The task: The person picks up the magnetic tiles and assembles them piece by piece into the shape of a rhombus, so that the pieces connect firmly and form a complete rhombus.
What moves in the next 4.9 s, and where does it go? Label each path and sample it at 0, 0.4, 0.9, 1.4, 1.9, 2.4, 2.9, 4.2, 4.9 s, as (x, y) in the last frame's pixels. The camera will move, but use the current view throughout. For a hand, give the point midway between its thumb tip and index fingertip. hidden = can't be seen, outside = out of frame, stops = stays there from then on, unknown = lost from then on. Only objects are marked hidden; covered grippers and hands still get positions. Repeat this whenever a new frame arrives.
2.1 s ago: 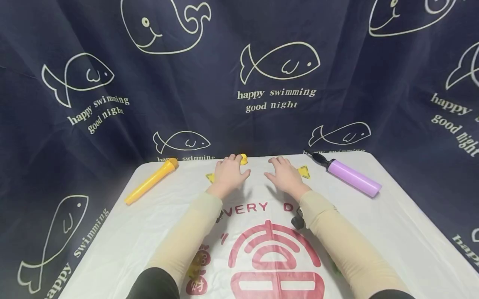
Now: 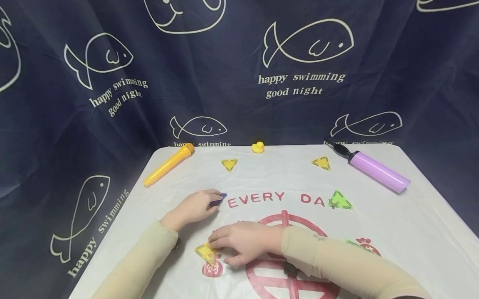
purple triangular magnetic tile: (218, 199) (218, 199) (218, 199) (218, 199) (218, 200) (218, 199) (217, 199) (232, 189) (250, 190)
yellow triangular magnetic tile: (207, 252) (206, 255) (221, 244) (248, 217) (272, 193) (274, 192) (274, 192) (270, 191) (270, 190)
left hand: (225, 203) (225, 204) (226, 206) (225, 207) (228, 206) (222, 201) (217, 204) (230, 187) (249, 188)
right hand: (222, 254) (217, 261) (233, 250) (258, 225) (279, 202) (280, 196) stops

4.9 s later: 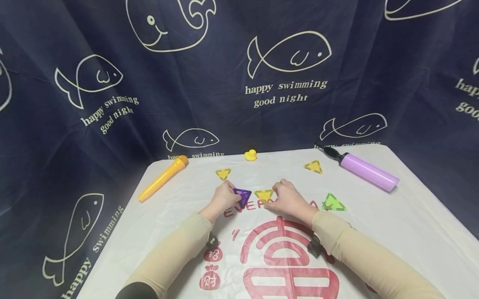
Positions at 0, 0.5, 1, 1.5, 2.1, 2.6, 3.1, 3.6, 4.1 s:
purple triangular magnetic tile: (242, 197) (247, 197) (249, 196) (250, 194) (252, 192) (251, 190) stops
yellow triangular magnetic tile: (263, 196) (263, 196) (261, 198) (261, 198) (261, 198) (256, 197) stops
left hand: (242, 196) (248, 196) (250, 194) (253, 193) (258, 195) (240, 191) (220, 177) (224, 174) (223, 180)
right hand: (273, 199) (274, 199) (275, 200) (275, 200) (274, 202) (269, 205) (266, 195) (263, 197) (262, 197)

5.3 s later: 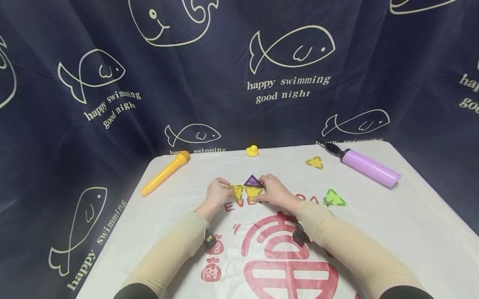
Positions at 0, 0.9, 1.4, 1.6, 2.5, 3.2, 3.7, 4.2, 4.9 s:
purple triangular magnetic tile: (253, 182) (254, 182) (255, 185) (255, 185) (255, 186) (236, 186) stops
yellow triangular magnetic tile: (253, 192) (253, 192) (254, 192) (255, 192) (254, 193) (236, 194) stops
yellow triangular magnetic tile: (237, 192) (244, 191) (249, 190) (249, 190) (248, 189) (230, 190) stops
green triangular magnetic tile: (334, 199) (334, 199) (334, 199) (334, 199) (334, 199) (332, 199) (331, 199) (330, 200) (298, 196)
left hand: (236, 190) (247, 188) (252, 187) (252, 188) (254, 189) (236, 192) stops
right hand: (260, 191) (260, 192) (259, 193) (259, 193) (275, 192) (299, 190) (329, 198) (337, 206) (305, 202)

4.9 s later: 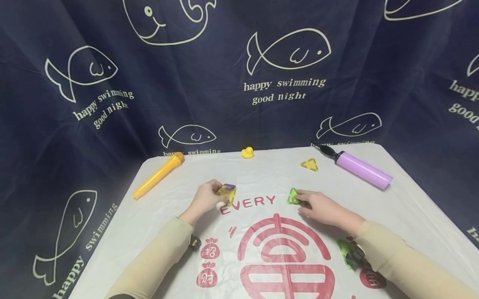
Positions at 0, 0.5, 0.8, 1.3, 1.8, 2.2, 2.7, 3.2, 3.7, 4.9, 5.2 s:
green triangular magnetic tile: (295, 197) (278, 196) (279, 195) (280, 196) stops
green triangular magnetic tile: (347, 252) (347, 252) (347, 252) (347, 252) (352, 253) (350, 250) (344, 245) (323, 219) (307, 195) (289, 186) (285, 188)
left hand: (230, 193) (230, 194) (224, 192) (255, 203) (278, 205) (282, 207) stops
right hand: (301, 203) (285, 202) (287, 200) (316, 207) (345, 236) (351, 256) (345, 251) (323, 223) (309, 198) (296, 185) (295, 186)

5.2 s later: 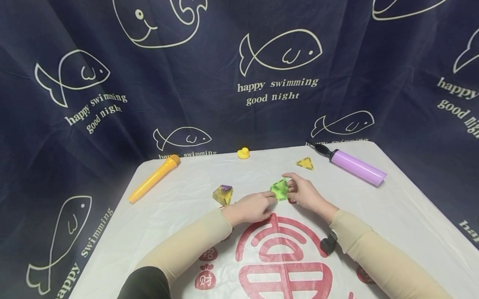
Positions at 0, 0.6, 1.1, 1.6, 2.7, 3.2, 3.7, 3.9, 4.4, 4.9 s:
yellow triangular magnetic tile: (305, 164) (305, 164) (305, 164) (304, 166) (306, 172) (306, 188) (306, 190) (307, 190) (304, 189) (302, 187)
left hand: (279, 208) (276, 205) (277, 211) (282, 217) (289, 205) stops
right hand: (290, 185) (290, 187) (300, 185) (307, 168) (309, 183) (310, 199) (318, 190) (314, 191) (308, 191) (305, 189)

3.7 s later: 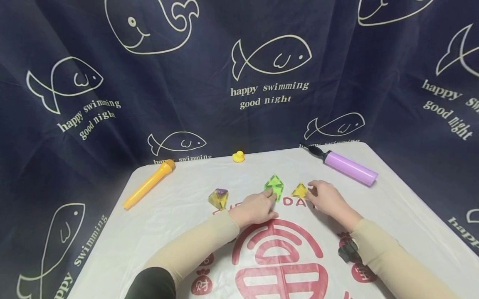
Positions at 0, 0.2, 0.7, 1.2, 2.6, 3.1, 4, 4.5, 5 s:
yellow triangular magnetic tile: (300, 191) (301, 191) (298, 190) (296, 189) (288, 191) (284, 188) stops
right hand: (312, 190) (308, 192) (302, 192) (299, 190) (291, 190) (287, 185) (284, 186) (283, 189) (283, 192)

